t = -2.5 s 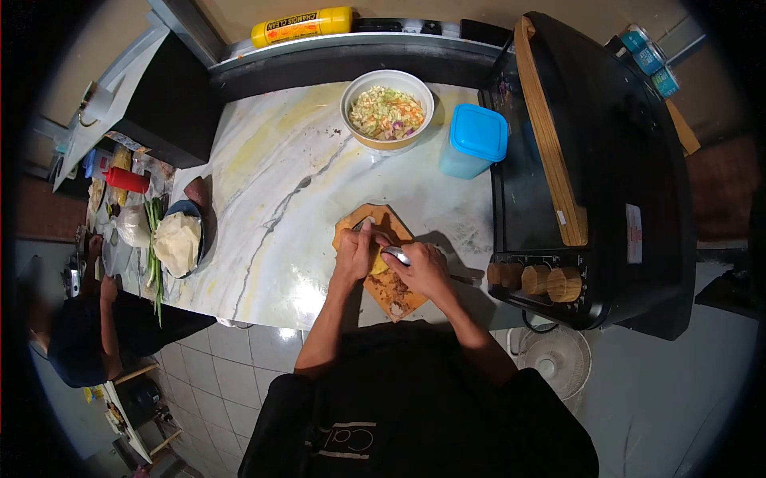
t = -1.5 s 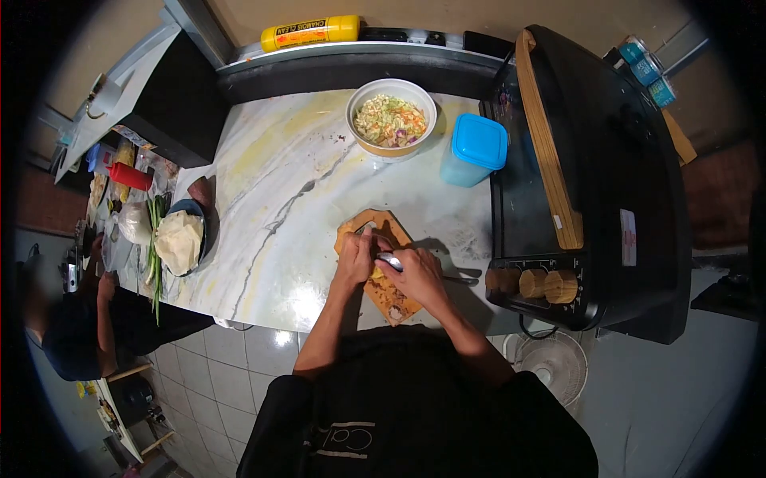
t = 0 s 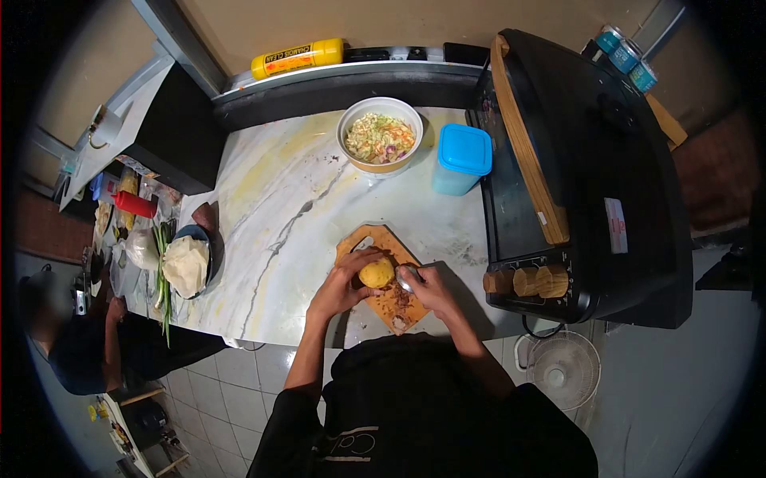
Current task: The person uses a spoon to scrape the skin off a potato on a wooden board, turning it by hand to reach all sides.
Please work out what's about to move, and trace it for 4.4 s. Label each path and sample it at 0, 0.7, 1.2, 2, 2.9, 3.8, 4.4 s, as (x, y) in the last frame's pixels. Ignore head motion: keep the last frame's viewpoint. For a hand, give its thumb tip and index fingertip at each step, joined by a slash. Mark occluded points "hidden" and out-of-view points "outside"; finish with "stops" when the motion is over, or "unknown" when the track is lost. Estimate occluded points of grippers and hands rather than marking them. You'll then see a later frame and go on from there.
metal spoon: (403, 281) (401, 288) (396, 284) (394, 273) (388, 286) (390, 297) (390, 289)
left hand: (380, 290)/(381, 254) (377, 250)/(381, 258) (380, 247)/(378, 255) (378, 247)/(375, 259) (359, 250)/(376, 269) stops
right hand: (400, 271)/(403, 284) (396, 281)/(401, 293) (392, 279)/(395, 292) (393, 267)/(404, 282) (383, 277)/(384, 286) (385, 289)/(390, 302) (387, 283)/(394, 296)

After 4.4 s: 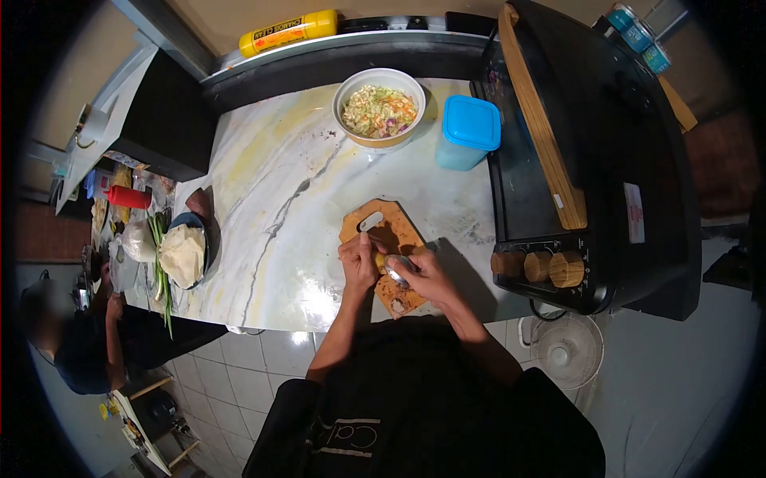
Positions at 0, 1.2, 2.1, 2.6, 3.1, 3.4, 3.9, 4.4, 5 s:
metal spoon: (394, 271) (402, 286) (401, 282) (396, 274) (403, 275) (392, 267) stops

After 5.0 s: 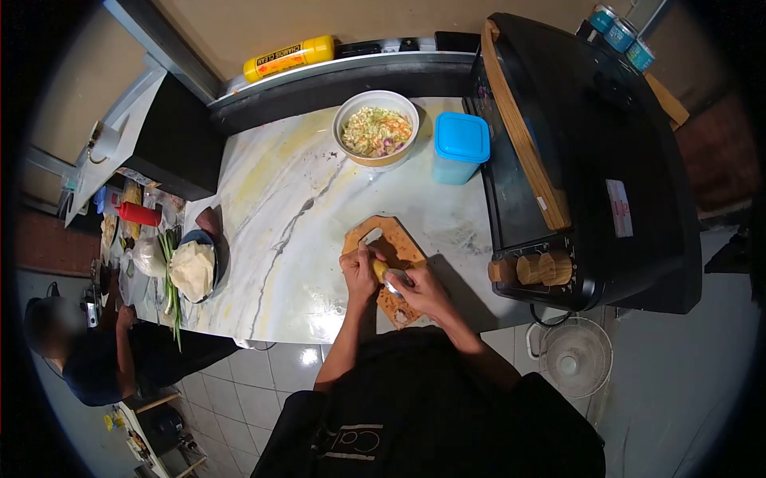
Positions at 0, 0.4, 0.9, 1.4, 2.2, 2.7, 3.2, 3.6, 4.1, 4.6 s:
left hand: (361, 242)/(380, 258) (362, 241)/(381, 259) (364, 240)/(382, 257) (362, 241)/(381, 257) (367, 242)/(380, 259) (367, 243)/(380, 258) (368, 245)/(378, 261) (372, 243)/(381, 258) (371, 255)/(379, 267) (379, 242)/(380, 256)

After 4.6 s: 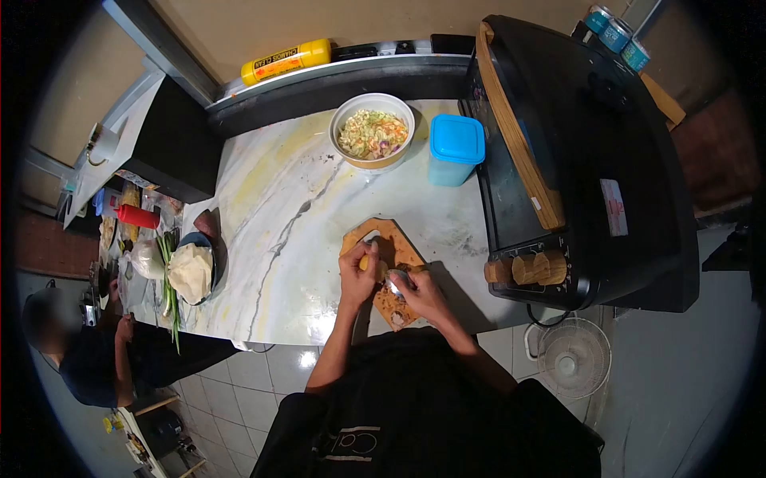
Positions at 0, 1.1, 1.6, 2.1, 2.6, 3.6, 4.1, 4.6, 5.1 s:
left hand: (375, 243)/(376, 258) (364, 236)/(378, 254) (363, 237)/(377, 255) (361, 236)/(376, 254) (361, 237)/(377, 256) (364, 241)/(378, 259) (361, 239)/(377, 256) stops

